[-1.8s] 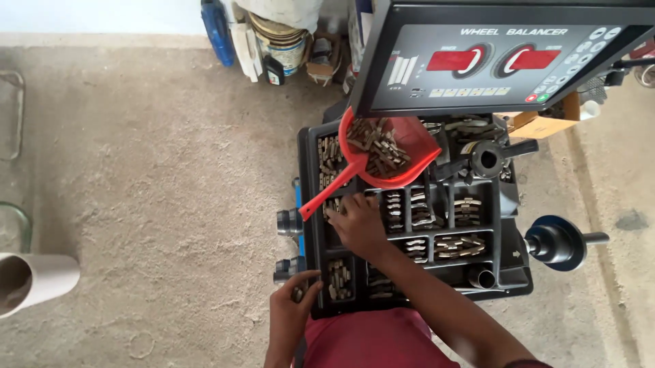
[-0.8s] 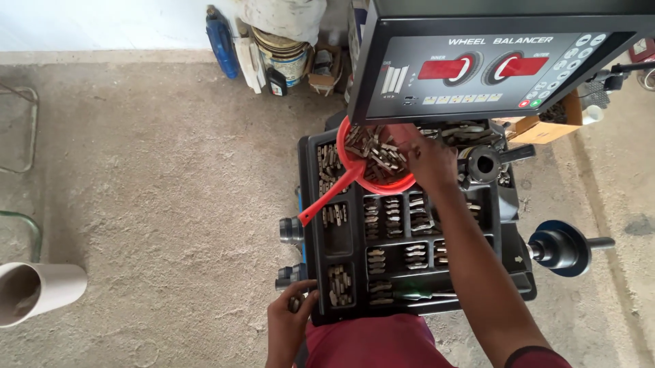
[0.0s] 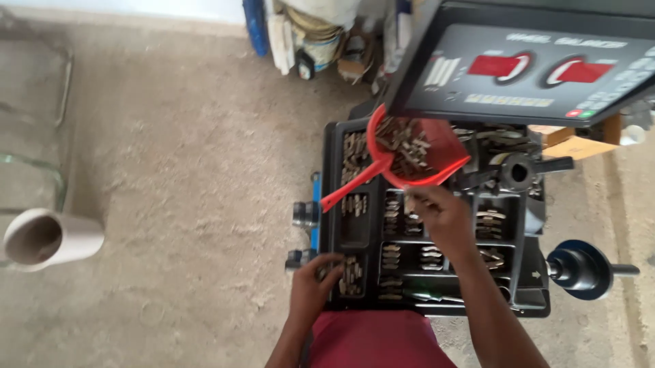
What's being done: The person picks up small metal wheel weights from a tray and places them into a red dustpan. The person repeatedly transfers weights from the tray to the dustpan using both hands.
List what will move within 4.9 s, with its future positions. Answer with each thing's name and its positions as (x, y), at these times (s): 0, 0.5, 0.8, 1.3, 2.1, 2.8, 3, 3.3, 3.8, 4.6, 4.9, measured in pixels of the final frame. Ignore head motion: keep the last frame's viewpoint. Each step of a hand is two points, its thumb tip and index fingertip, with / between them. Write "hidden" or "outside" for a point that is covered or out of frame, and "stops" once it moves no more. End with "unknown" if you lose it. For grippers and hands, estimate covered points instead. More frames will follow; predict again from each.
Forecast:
handful of metal wheel weights: (322, 272) (328, 225) hidden hidden hidden hidden hidden (340, 244) (384, 259) (332, 270) (318, 272)
small metal wheel weight: (410, 202) (351, 202) (348, 207) (347, 207) hidden hidden hidden hidden hidden hidden hidden
small metal wheel weight: hidden hidden hidden hidden hidden (406, 143) (407, 145) (413, 182) (424, 242) (361, 227) (356, 212)
left hand: (343, 267)/(340, 257) (341, 221)/(336, 215) (342, 218)/(335, 210) (340, 219)/(336, 211) (341, 221)/(332, 205) (342, 221)/(332, 210) (342, 219)/(330, 209) (361, 235)/(357, 222) (426, 268)/(415, 218) (356, 270)/(346, 242) (344, 271)/(334, 246)
right hand: (410, 199)/(409, 187) (350, 209)/(353, 198) (349, 210)/(349, 201) (352, 210)/(351, 202) (386, 159)/(390, 148) (402, 142)/(405, 138) (403, 144)/(407, 133) (418, 187)/(417, 181) (437, 248)/(454, 230) (361, 237)/(363, 222) (354, 218)/(353, 205)

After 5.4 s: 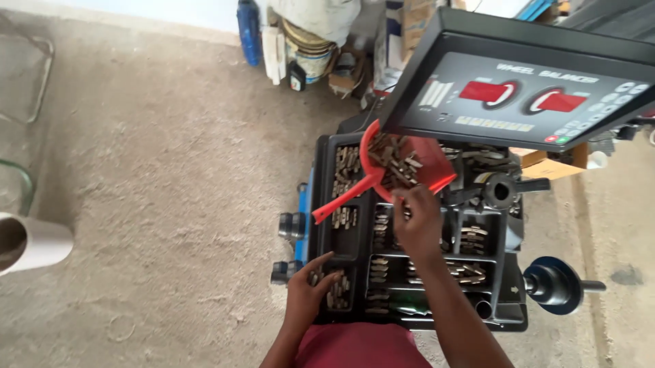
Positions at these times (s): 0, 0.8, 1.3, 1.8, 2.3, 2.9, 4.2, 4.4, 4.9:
handful of metal wheel weights: (314, 277) (310, 279) (363, 275) (432, 289) (355, 292) (322, 281) (321, 279) stops
small metal wheel weight: (406, 212) (427, 196) (448, 247) (479, 281) (383, 283) (358, 218) hidden hidden hidden
left hand: (338, 278)/(330, 254) (335, 279)/(329, 260) (399, 280)/(390, 246) (473, 313)/(471, 247) (384, 306)/(377, 262) (347, 285)/(335, 250) (345, 283)/(336, 252) stops
right hand: (390, 200)/(392, 195) (435, 191)/(433, 184) (455, 259)/(463, 249) (489, 289)/(513, 280) (391, 292)/(387, 270) (358, 229)/(361, 218) (357, 224)/(356, 214) (356, 224)/(355, 214) (368, 213)/(370, 205)

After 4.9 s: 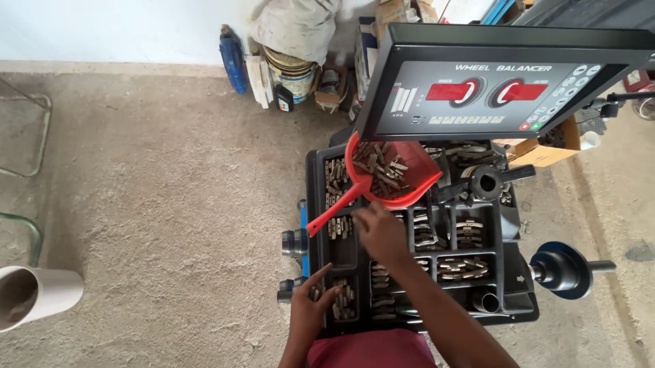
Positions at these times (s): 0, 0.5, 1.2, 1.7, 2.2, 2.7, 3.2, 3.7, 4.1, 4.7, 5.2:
handful of metal wheel weights: (315, 292) (314, 294) (343, 278) (371, 266) (318, 306) (311, 305) (338, 285) (428, 283) (481, 285) (353, 301) (326, 303)
small metal wheel weight: hidden (400, 175) (400, 224) (395, 233) (399, 167) hidden hidden hidden hidden hidden hidden
small metal wheel weight: hidden hidden hidden hidden hidden (387, 157) (416, 206) (487, 266) (551, 279) (417, 187) hidden
left hand: (340, 291)/(330, 264) (339, 293)/(329, 268) (371, 277)/(357, 242) (402, 272)/(385, 220) (347, 304)/(331, 267) (340, 302)/(324, 269) (367, 282)/(359, 252) (475, 276)/(480, 251) (533, 282)/(546, 258) (378, 297)/(376, 285) (351, 300)/(349, 292)
right hand: (357, 219)/(357, 212) (398, 177)/(406, 170) (407, 224)/(401, 209) (410, 245)/(404, 229) (405, 166)/(403, 158) (387, 162)/(386, 146) (432, 206)/(431, 198) (505, 279)/(512, 263) (592, 303)/(573, 274) (413, 194)/(411, 187) (384, 170)/(388, 160)

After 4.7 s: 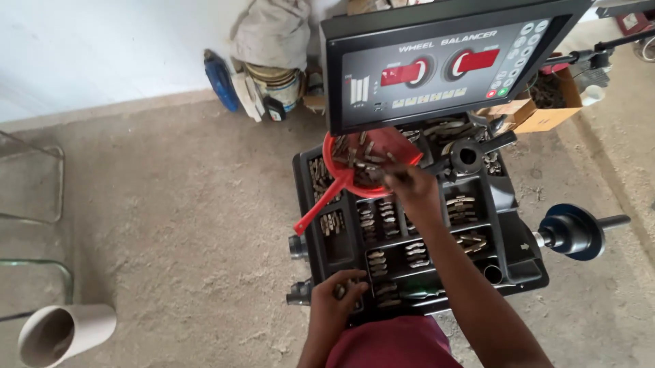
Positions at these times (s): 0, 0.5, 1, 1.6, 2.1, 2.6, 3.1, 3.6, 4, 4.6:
handful of metal wheel weights: (340, 291) (317, 297) (313, 296) (321, 293) (329, 287) (333, 291) (316, 299) stops
small metal wheel weight: hidden hidden hidden (409, 185) (526, 207) (453, 179) (398, 151) hidden hidden hidden
small metal wheel weight: hidden hidden hidden hidden hidden hidden hidden hidden (388, 170) (445, 204)
left hand: (364, 284)/(362, 273) (341, 291)/(339, 283) (336, 288)/(335, 283) (346, 285)/(344, 280) (352, 283)/(351, 278) (357, 285)/(355, 280) (339, 291)/(338, 287) (338, 289)/(337, 284) stops
right hand: (388, 179)/(386, 173) (361, 160)/(364, 149) (359, 173)/(353, 157) (417, 188)/(418, 176) (538, 222)/(537, 207) (467, 185)/(460, 175) (395, 155)/(391, 143) (386, 167)/(384, 153) (401, 174)/(403, 165) (455, 202)/(469, 190)

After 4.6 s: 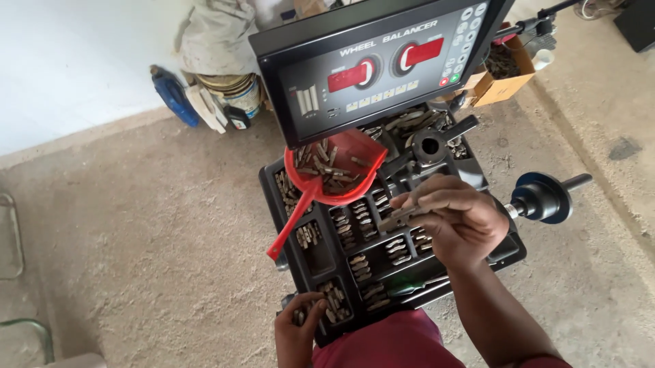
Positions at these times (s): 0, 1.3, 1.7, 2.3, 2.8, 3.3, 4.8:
handful of metal wheel weights: (300, 316) (306, 287) (291, 305) (288, 311) (287, 312) (289, 312) (305, 291)
small metal wheel weight: (400, 217) (323, 258) (312, 233) (312, 235) hidden hidden hidden
small metal wheel weight: (360, 162) (360, 162) (360, 162) (360, 162) (359, 160) (363, 185) (327, 267)
left hand: (324, 304)/(321, 299) (321, 275)/(326, 271) (304, 292)/(308, 283) (302, 296)/(307, 289) (300, 299)/(304, 292) (304, 298)/(307, 291) (317, 279)/(323, 278)
right hand: (411, 213)/(421, 200) (330, 267)/(326, 254) (315, 241)/(314, 228) (315, 242)/(311, 229) (352, 168)/(345, 144) (364, 185)/(359, 178) (326, 270)/(321, 262)

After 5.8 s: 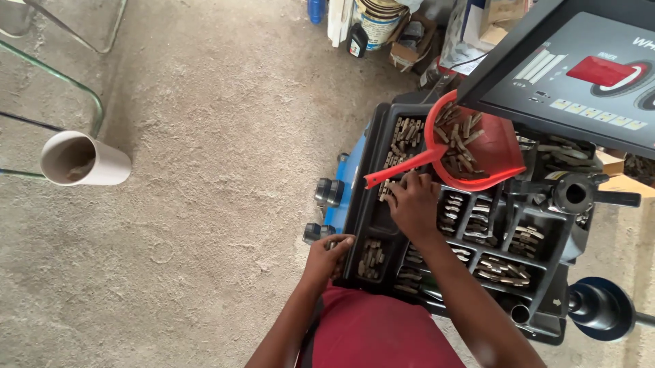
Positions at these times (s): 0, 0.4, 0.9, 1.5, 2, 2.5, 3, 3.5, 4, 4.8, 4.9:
small metal wheel weight: hidden hidden (467, 164) (492, 177) (525, 212) (582, 257) (630, 287) (503, 186) hidden hidden hidden
small metal wheel weight: hidden hidden hidden hidden hidden hidden hidden hidden (454, 178) (546, 198) (551, 192)
left hand: (351, 240)/(355, 240) (355, 239)/(360, 239) (353, 240)/(356, 240) (354, 241)/(357, 241) (356, 244)/(360, 244) (359, 236)/(361, 237) (364, 241)/(366, 240) (357, 246)/(358, 247) (354, 247)/(356, 247) (365, 245)/(367, 246) (366, 245)/(368, 245)
right hand: (385, 198)/(389, 185) (387, 202)/(392, 187) (465, 171)/(475, 168) (508, 184)/(502, 181) (529, 195)/(523, 199) (590, 272)/(597, 250) (636, 300)/(651, 279) (500, 186)/(505, 179) (457, 178)/(466, 173) (546, 213)/(560, 206) (549, 206)/(567, 202)

